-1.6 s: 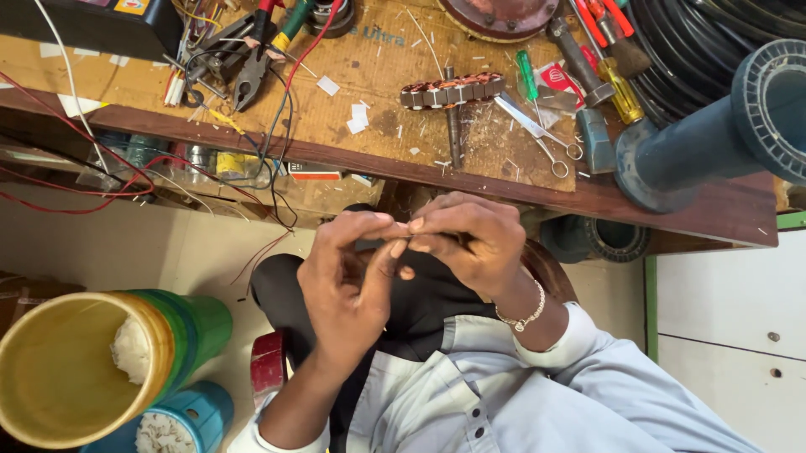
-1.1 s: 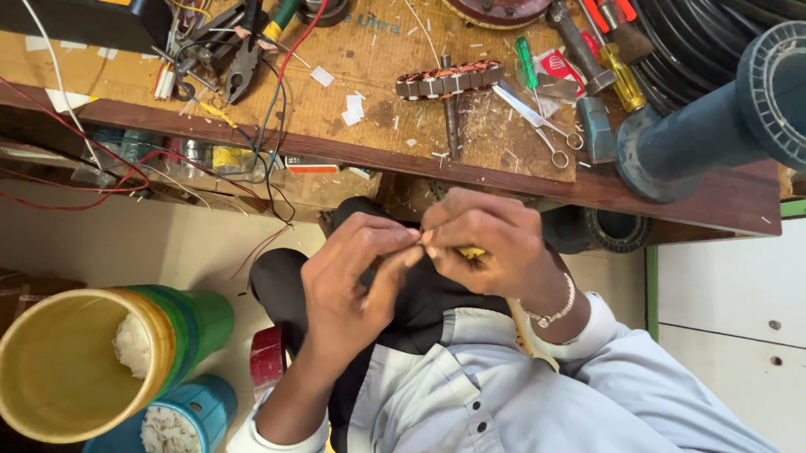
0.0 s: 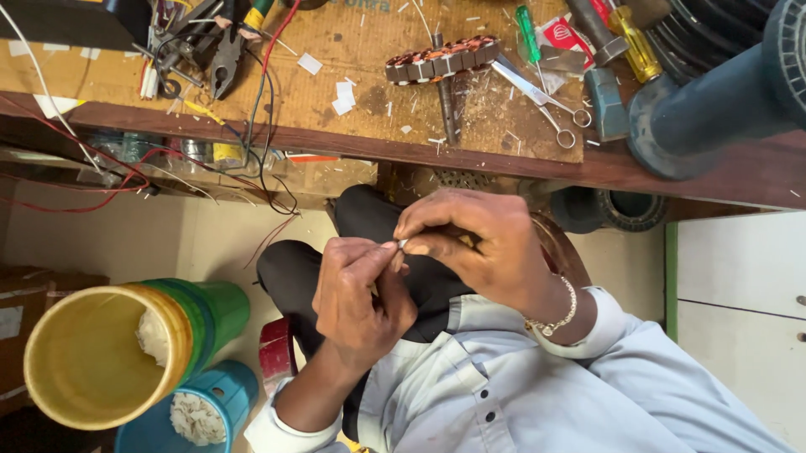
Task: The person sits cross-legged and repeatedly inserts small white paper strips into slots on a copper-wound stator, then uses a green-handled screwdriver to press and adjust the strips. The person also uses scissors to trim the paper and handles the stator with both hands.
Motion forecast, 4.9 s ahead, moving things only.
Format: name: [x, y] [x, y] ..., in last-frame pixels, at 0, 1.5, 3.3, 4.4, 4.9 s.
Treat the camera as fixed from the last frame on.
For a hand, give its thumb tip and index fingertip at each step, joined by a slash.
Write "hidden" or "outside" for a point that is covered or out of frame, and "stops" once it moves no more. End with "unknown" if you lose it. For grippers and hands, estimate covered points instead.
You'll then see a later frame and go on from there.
copper-wound stator with shaft: [442, 62] [442, 62] hidden [441, 81] [442, 78]
small white paper strip: [402, 244] [497, 207] [528, 172] [459, 82] [454, 77]
left hand: [389, 242]/[387, 244] [483, 232]/[467, 203] unknown
right hand: [407, 244]/[412, 227] [503, 194]/[512, 195] [527, 170]/[534, 163] [485, 84]/[478, 77] [482, 83]/[474, 74]

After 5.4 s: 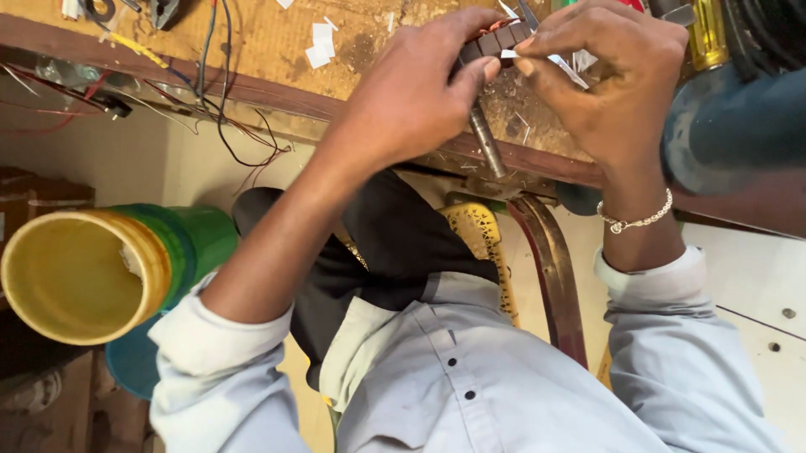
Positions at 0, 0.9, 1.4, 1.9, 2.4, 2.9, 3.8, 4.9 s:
copper-wound stator with shaft: [485, 48] [519, 28] [497, 39] [499, 43] [511, 50] [492, 94] [492, 104] [488, 83]
small white paper strip: [509, 54] [520, 44] [506, 51] [509, 55] [510, 60] [497, 102] [497, 121] [508, 101]
left hand: [495, 59]/[502, 13] [498, 60]/[497, 15] [493, 61]/[483, 27] [503, 69]/[487, 35] [495, 76]/[492, 39] [489, 119]/[482, 49] [490, 119]/[478, 59] [487, 104]/[494, 32]
right hand: [533, 59]/[535, 52] [534, 52]/[535, 40] [520, 84]/[524, 57] [524, 67]/[522, 52] [518, 75]/[524, 60] [500, 109]/[516, 44] [481, 133]/[513, 77] [499, 116]/[520, 53]

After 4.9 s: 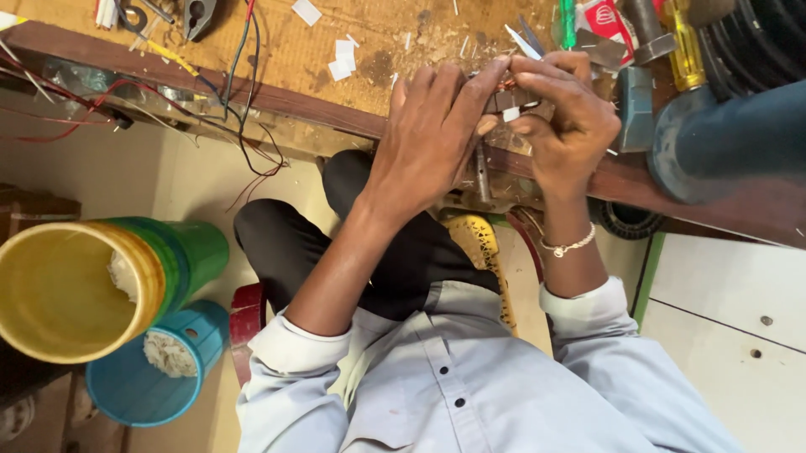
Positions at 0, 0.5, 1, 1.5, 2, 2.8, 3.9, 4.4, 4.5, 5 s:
copper-wound stator with shaft: [501, 98] [500, 102] [500, 102] [498, 112] [501, 113] [496, 109] [508, 105] [514, 102] [512, 103] [527, 109]
small white paper strip: [510, 115] [509, 120] [502, 121] [498, 136] [501, 133] [502, 128] [510, 126] [526, 126] [529, 126] [543, 126]
left hand: [491, 118]/[500, 54] [489, 120]/[505, 49] [506, 129]/[495, 66] [501, 144]/[493, 75] [502, 135]/[488, 72] [493, 126]/[485, 69] [491, 131]/[496, 71] [501, 144]/[527, 99] [502, 146]/[529, 101] [499, 131]/[533, 72]
right hand: [503, 128]/[520, 72] [506, 130]/[522, 77] [504, 129]/[515, 84] [498, 149]/[517, 102] [502, 144]/[513, 104] [500, 135]/[515, 97] [531, 132]/[544, 97] [559, 131]/[553, 130] stops

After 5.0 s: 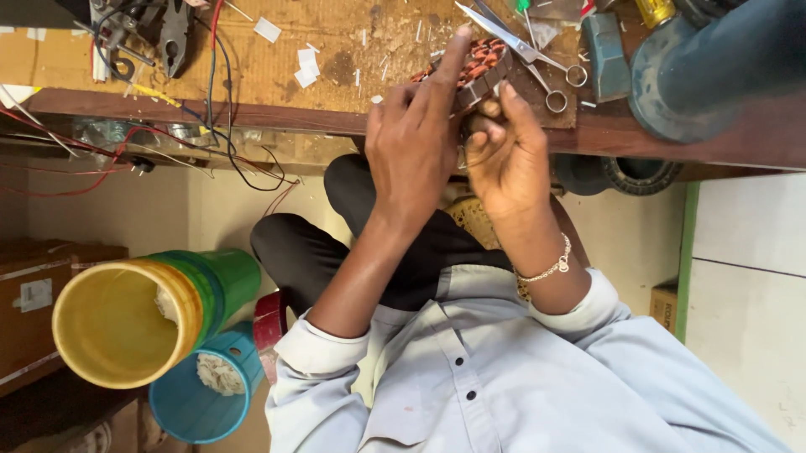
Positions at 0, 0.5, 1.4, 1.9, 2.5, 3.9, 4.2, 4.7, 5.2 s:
copper-wound stator with shaft: [463, 76] [431, 18] [402, 39] hidden hidden [403, 34] [409, 39] [412, 37] [408, 45]
small white paper strip: [497, 89] [504, 98] [520, 157] [473, 207] [481, 181] [426, 66] [441, 27] [438, 31] [432, 41]
left hand: [450, 103]/[457, 37] [425, 52]/outside [390, 95]/[374, 30] [466, 216]/[461, 187] [456, 193]/[457, 153] [417, 52]/outside [423, 56]/[415, 0] [425, 54]/outside [426, 60]/[417, 8]
right hand: [514, 92]/[503, 93] [524, 107]/[513, 107] [527, 161]/[530, 137] [484, 202]/[483, 199] [492, 183]/[488, 176] [429, 49]/[441, 48] [444, 16]/[455, 13] [451, 21]/[453, 18] [459, 40]/[449, 29]

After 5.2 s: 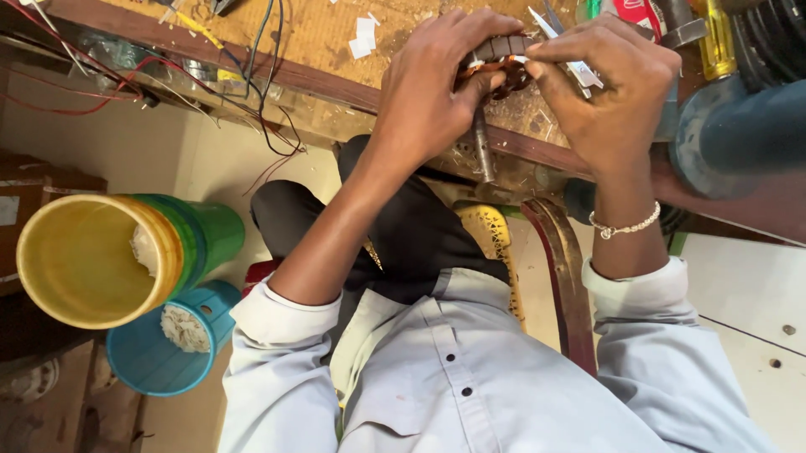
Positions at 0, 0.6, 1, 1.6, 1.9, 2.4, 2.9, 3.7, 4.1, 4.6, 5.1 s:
copper-wound stator with shaft: [489, 57] [496, 53] [494, 66] [519, 56] [515, 55] [509, 58] [511, 56] [513, 59] [497, 86] [483, 113] [481, 108]
small white paper strip: [519, 59] [517, 57] [524, 71] [536, 63] [531, 62] [523, 62] [521, 62] [522, 67] [509, 100] [491, 128] [491, 121]
left hand: [502, 76]/[512, 22] [507, 76]/[516, 21] [510, 77]/[512, 31] [519, 76]/[520, 35] [515, 77]/[514, 32] [510, 80]/[506, 39] [500, 77]/[498, 42] [491, 80]/[491, 50] [490, 113]/[509, 63] [495, 133]/[471, 77] [486, 118]/[459, 87]
right hand: [547, 65]/[543, 52] [545, 63]/[538, 58] [539, 73]/[546, 69] [561, 70]/[561, 61] [557, 70]/[556, 65] [547, 77]/[543, 69] [536, 72]/[537, 66] [532, 73]/[530, 67] [503, 107]/[533, 57] [495, 132]/[498, 83] [494, 121]/[493, 79]

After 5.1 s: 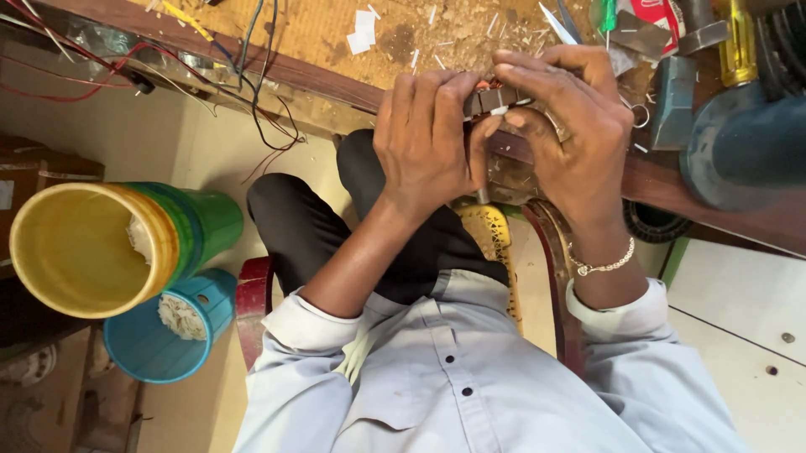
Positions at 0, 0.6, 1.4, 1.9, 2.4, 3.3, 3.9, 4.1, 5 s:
copper-wound stator with shaft: [489, 97] [475, 129] [491, 125] [491, 101] [495, 65] [510, 34] [526, 29] [523, 31] [512, 41]
small white paper strip: [499, 111] [492, 169] [513, 155] hidden hidden hidden hidden hidden hidden
green-handled screwdriver: [608, 19] [608, 19] hidden hidden hidden [742, 55] [640, 72] [632, 66] [623, 52]
left hand: [494, 107]/[468, 74] [492, 170]/[461, 128] [514, 158]/[493, 97] [492, 123]/[466, 93] [500, 90]/[476, 41] [503, 75]/[511, 9] [521, 73]/[531, 17] [519, 73]/[535, 14] [512, 76]/[531, 17]
right hand: [501, 111]/[503, 66] [492, 157]/[498, 117] [508, 152]/[526, 104] [507, 115]/[521, 77] unknown

